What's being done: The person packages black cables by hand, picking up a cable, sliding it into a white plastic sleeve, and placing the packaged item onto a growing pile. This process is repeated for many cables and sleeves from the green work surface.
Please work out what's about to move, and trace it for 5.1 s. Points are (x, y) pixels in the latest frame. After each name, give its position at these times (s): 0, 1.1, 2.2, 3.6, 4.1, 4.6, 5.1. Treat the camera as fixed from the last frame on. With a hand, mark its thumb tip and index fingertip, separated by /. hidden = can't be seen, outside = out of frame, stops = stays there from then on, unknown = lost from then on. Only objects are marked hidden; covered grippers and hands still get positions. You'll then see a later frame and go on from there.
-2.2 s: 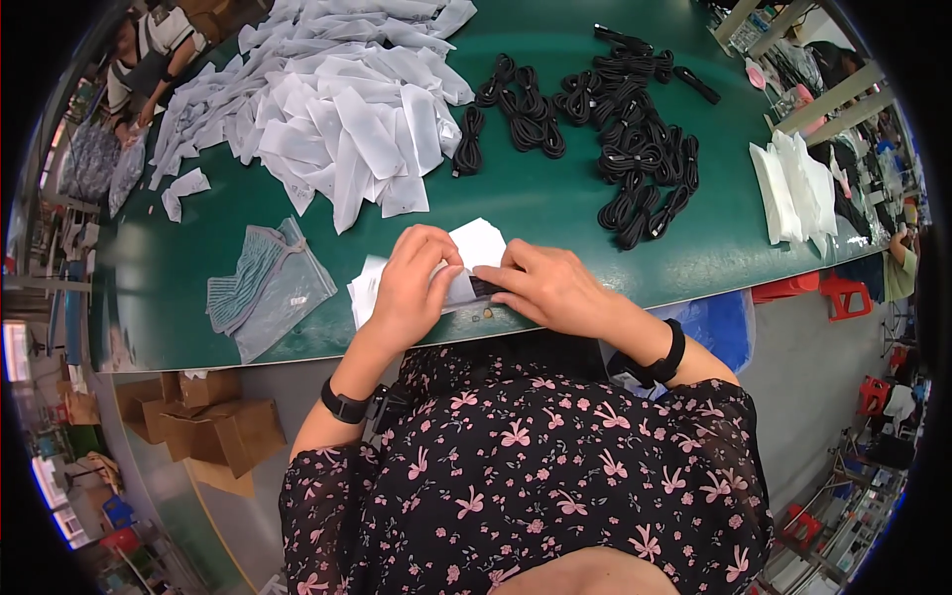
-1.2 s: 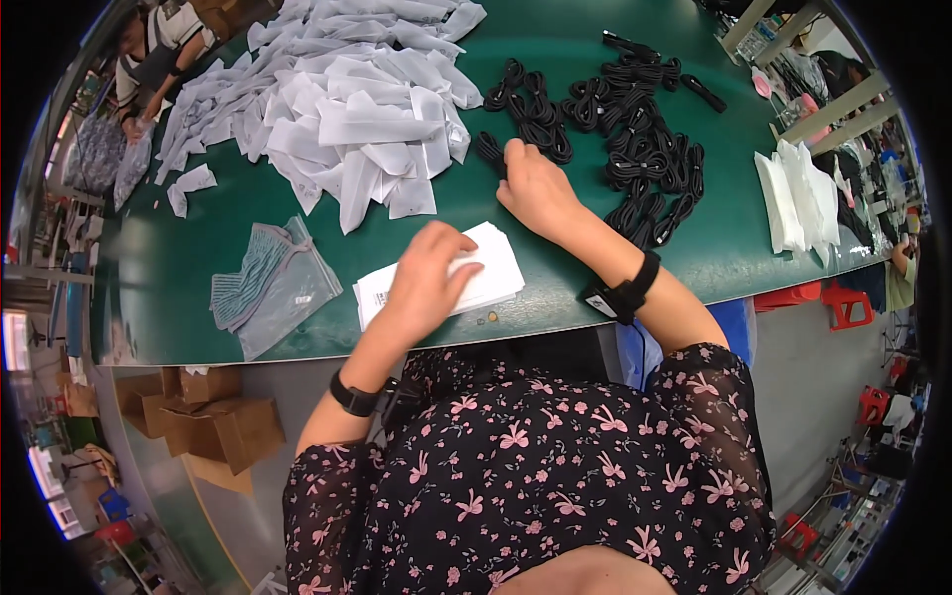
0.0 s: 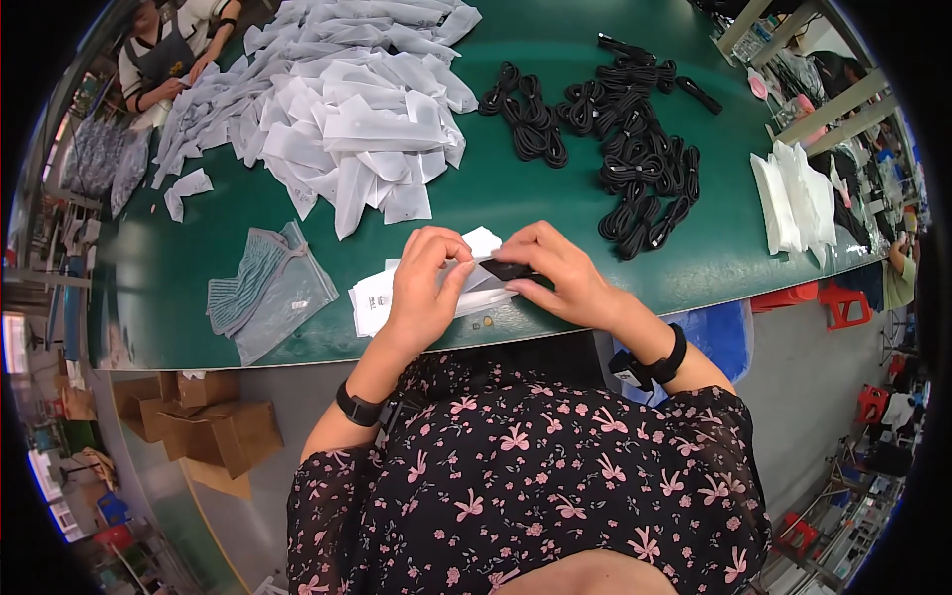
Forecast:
white plastic sleeve: (464, 283) (503, 148) stops
coiled black cable: hidden (616, 181) (514, 262) hidden hidden hidden hidden
white plastic sleeve: hidden (472, 271) (466, 277) (417, 156) stops
coiled black cable: hidden (604, 230) (604, 230) (597, 227) (543, 262) (542, 266) (535, 287)
white plastic sleeve: hidden hidden hidden (449, 279) (421, 283) (419, 286) (446, 246)
left hand: (465, 263)/(461, 262) (469, 279)/(464, 268) (460, 264)/(455, 263) (433, 238)/(424, 219) (485, 282)/(476, 275) (484, 279)/(478, 272) (494, 278)/(491, 275)
right hand: (513, 281)/(498, 255) (616, 189)/(625, 160) (532, 282)/(518, 246) (584, 245)/(594, 220) (563, 264)/(555, 251) (546, 287)/(541, 262) (529, 294)/(522, 271)

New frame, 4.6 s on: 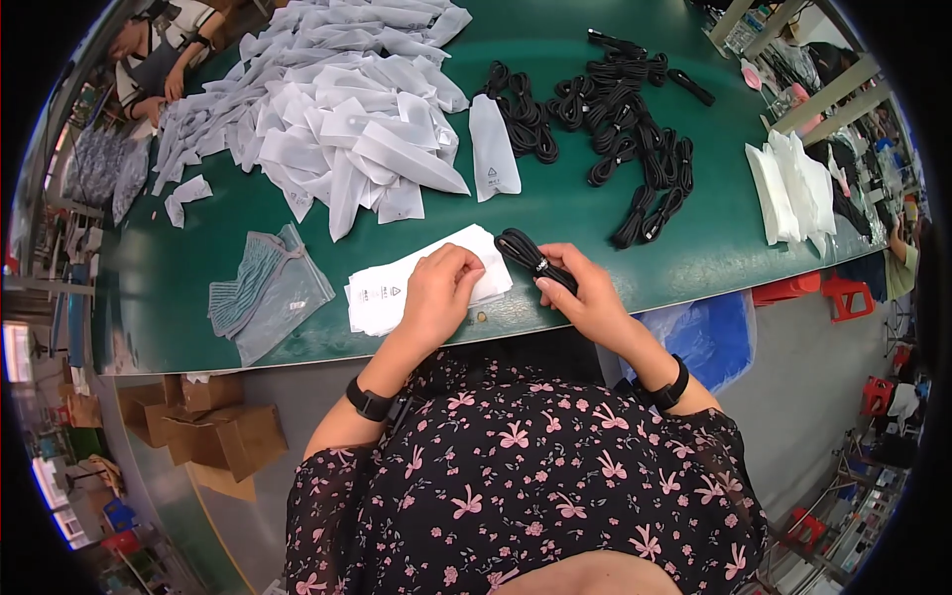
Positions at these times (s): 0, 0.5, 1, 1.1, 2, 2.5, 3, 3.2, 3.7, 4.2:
white plastic sleeve: (492, 147) (492, 147) (492, 147) (492, 147) (474, 136) hidden hidden hidden hidden hidden
white plastic sleeve: (409, 158) (409, 158) (409, 158) (409, 158) (409, 158) (449, 183) (450, 155) stops
coiled black cable: (535, 260) (529, 282) (483, 211) (478, 204) hidden hidden hidden hidden hidden hidden
white plastic sleeve: (414, 283) (437, 241) (473, 249) (475, 247) (366, 144) (388, 129) (399, 136) stops
coiled black cable: hidden hidden hidden hidden hidden hidden (519, 143) (515, 150) (518, 222) (515, 282)
white plastic sleeve: hidden hidden hidden hidden (434, 277) (434, 277) (434, 277) (434, 277) (441, 274) (465, 285)
left hand: (480, 276)/(473, 269) (488, 274)/(485, 270) (462, 198)/(470, 198) (458, 189)/(473, 188) (319, 110)/(324, 102) (444, 204)/(459, 149) (431, 193)/(432, 161) (466, 275)/(460, 260) (461, 271)/(454, 267) (469, 277)/(468, 271)
right hand: (540, 282)/(535, 257) (523, 289)/(517, 266) (493, 236)/(487, 206) (490, 231)/(483, 203) (474, 170)/(499, 145) (487, 130)/(483, 99) (529, 160)/(519, 145) (529, 150)/(516, 138) (517, 247)/(512, 217) (522, 297)/(506, 274)

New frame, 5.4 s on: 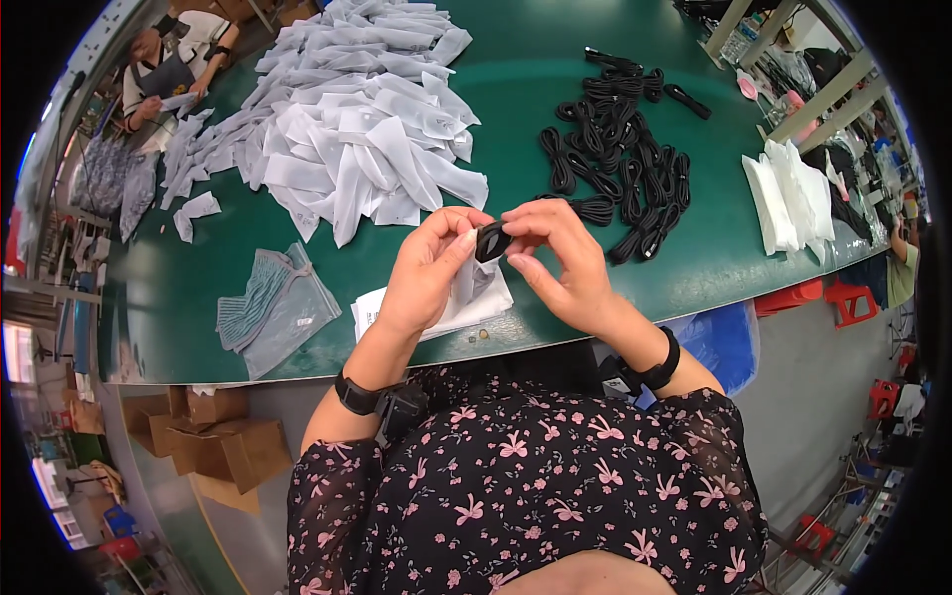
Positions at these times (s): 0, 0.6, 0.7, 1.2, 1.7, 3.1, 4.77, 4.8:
white plastic sleeve: (473, 275) (504, 297) (515, 310) (492, 287) (447, 95) stops
coiled black cable: (583, 210) (583, 210) (583, 210) (583, 210) (570, 203) (491, 270) hidden hidden
white plastic sleeve: hidden hidden hidden hidden (442, 294) (471, 285) (378, 162) (378, 162)
coiled black cable: (593, 177) (593, 177) (593, 177) (593, 177) (593, 177) (593, 177) (525, 282) (524, 283)
left hand: (470, 234)/(472, 238) (477, 231)/(480, 232) (481, 234)/(483, 231) (502, 254)/(493, 240) (430, 215)/(413, 199) (474, 257)/(468, 252) (472, 285)/(466, 282) (473, 285)/(467, 282)
right hand: (516, 256)/(514, 227) (525, 244)/(530, 237) (525, 237)/(532, 231) (528, 231)/(532, 223) (586, 211)/(586, 196) (497, 286)/(502, 246) (569, 293)/(538, 270) (566, 294)/(536, 273)

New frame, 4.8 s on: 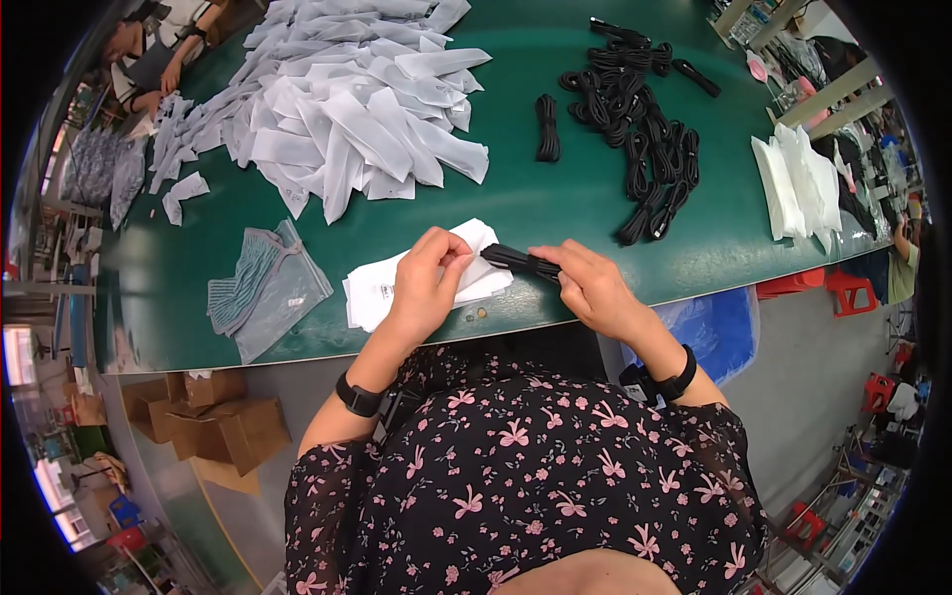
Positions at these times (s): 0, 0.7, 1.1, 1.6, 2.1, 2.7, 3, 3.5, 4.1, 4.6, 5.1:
white plastic sleeve: (464, 269) (452, 233) (368, 219) stops
coiled black cable: (546, 128) (546, 128) (545, 143) (527, 259) (519, 280) hidden hidden hidden hidden hidden hidden
white plastic sleeve: hidden (445, 278) (445, 278) (463, 268) (473, 281) (408, 187) (436, 174) stops
coiled black cable: (637, 220) (637, 220) (637, 220) (637, 220) (637, 220) (637, 220) (642, 208) (550, 251) (527, 276) (525, 254) (494, 228)
left hand: (469, 262)/(464, 259) (444, 210)/(440, 207) (439, 232)/(432, 215) (468, 268)/(461, 264) (478, 271)/(473, 267) (369, 166)/(375, 157) (439, 236)/(433, 215) (471, 267)/(465, 262) (481, 282)/(480, 281) (447, 267)/(443, 262) (446, 265)/(442, 262)
right hand: (568, 273)/(536, 250) (504, 237)/(489, 201) (553, 179)/(559, 159) (553, 276)/(550, 253) (525, 294)/(520, 273) (545, 217)/(549, 193) (617, 224)/(633, 213) (569, 267)/(559, 238) (537, 276)/(524, 257) (538, 259)/(527, 250) (524, 250)/(505, 232)

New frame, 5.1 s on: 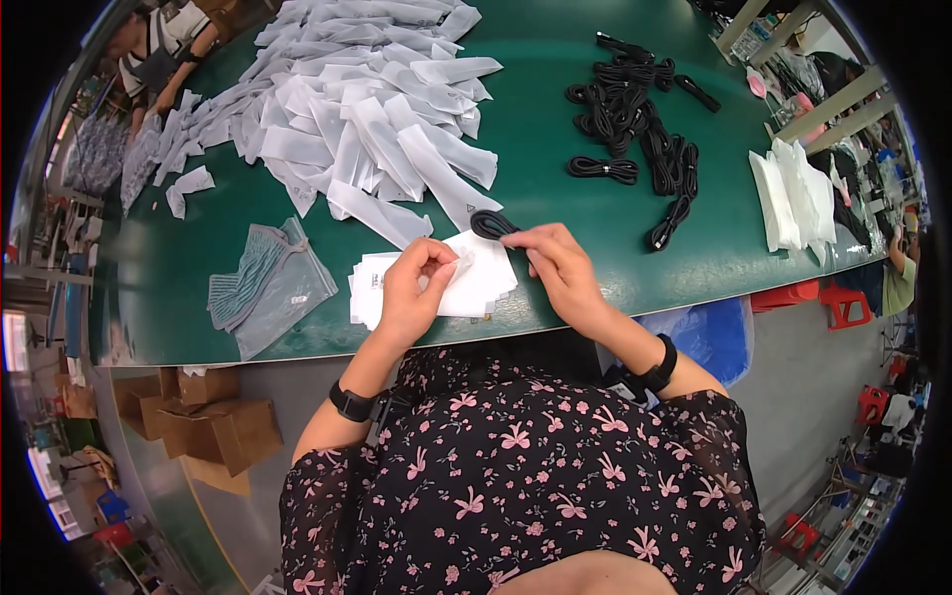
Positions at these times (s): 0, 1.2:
coiled black cable: (503, 231) (505, 260)
right hand: (529, 255)/(512, 237) (539, 279)/(525, 257)

